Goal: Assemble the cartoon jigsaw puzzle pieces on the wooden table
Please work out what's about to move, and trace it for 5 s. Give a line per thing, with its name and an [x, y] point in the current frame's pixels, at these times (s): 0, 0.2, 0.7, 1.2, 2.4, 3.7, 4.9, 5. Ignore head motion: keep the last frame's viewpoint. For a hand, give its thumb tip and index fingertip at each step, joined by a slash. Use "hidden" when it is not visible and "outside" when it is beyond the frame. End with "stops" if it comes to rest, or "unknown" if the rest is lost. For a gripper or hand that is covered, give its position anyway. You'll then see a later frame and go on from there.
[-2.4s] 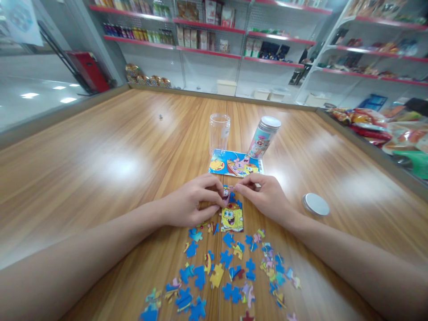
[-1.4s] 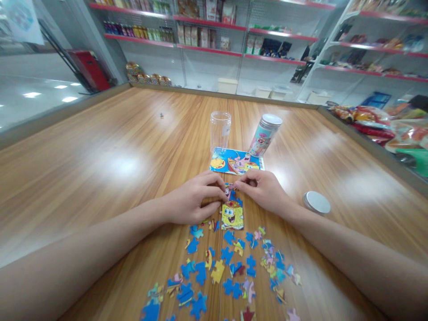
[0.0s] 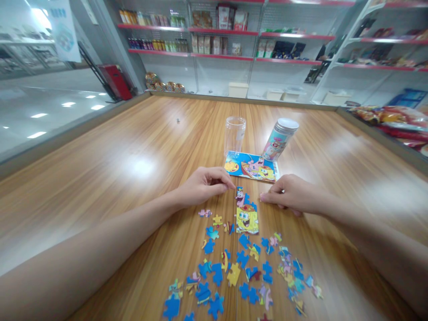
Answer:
pink jigsaw piece: [262, 198] [269, 206] [276, 234] [274, 235] [271, 235] [274, 237] stops
right hand: [260, 200]/[283, 208] [267, 210]/[291, 217] [279, 243]/[302, 246] [275, 241]/[300, 243] [270, 240]/[298, 243] [292, 271]/[303, 254] [284, 277]/[306, 254] [285, 277]/[308, 258]

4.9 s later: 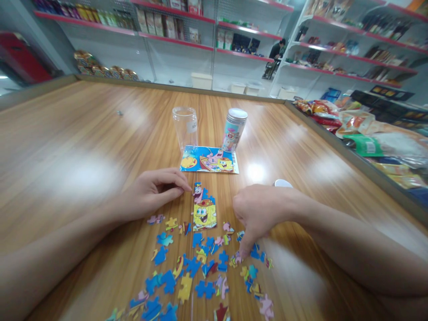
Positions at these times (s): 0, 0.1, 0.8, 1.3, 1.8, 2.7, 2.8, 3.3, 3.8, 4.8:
left hand: [183, 191]/[190, 194] [183, 191]/[191, 193] [182, 191]/[189, 193] [183, 190]/[189, 194] [183, 190]/[188, 194] [183, 192]/[189, 194] [183, 191]/[189, 193] [183, 191]/[191, 194] [184, 192]/[191, 196] [188, 203]/[204, 205]
right hand: [241, 261]/[260, 233] [241, 261]/[261, 236] [240, 263]/[251, 233] [250, 251]/[255, 256] [241, 253]/[245, 257] [249, 239]/[251, 249] [247, 243]/[251, 250] [242, 250]/[242, 253] [240, 255]/[244, 255] [212, 174]/[219, 177]

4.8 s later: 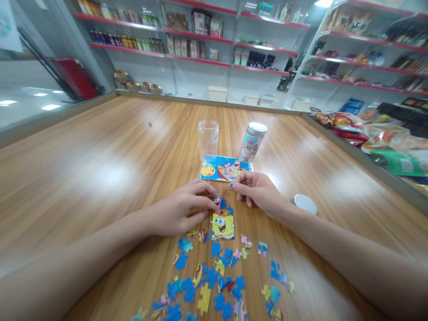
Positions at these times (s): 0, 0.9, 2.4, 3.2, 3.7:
pink and yellow jigsaw piece: [233, 185] [226, 190] [222, 195] [234, 197] [239, 231]
right hand: [231, 184]/[237, 187] [229, 189]/[230, 191] [229, 195]/[224, 193] [244, 203]/[244, 202] [243, 236]/[248, 225]

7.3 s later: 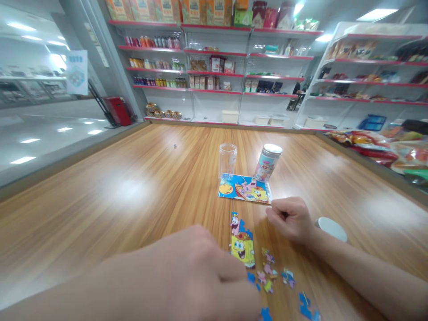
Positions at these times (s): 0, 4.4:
left hand: [236, 288]/[222, 312] [205, 234]/[208, 227]

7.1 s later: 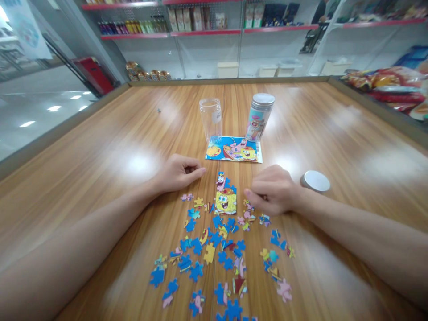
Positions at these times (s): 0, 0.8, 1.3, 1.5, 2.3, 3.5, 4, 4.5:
left hand: [206, 171]/[194, 180] [205, 174]/[193, 180] [205, 173]/[191, 179] [206, 173]/[192, 179] [206, 181]/[202, 184] [209, 208]/[212, 204] [204, 216]/[209, 205] [190, 236]/[209, 209]
right hand: [251, 193]/[269, 203] [240, 267]/[249, 261] [240, 257]/[245, 254] [241, 266]/[241, 256] [242, 269]/[246, 256] [236, 212]/[228, 212] stops

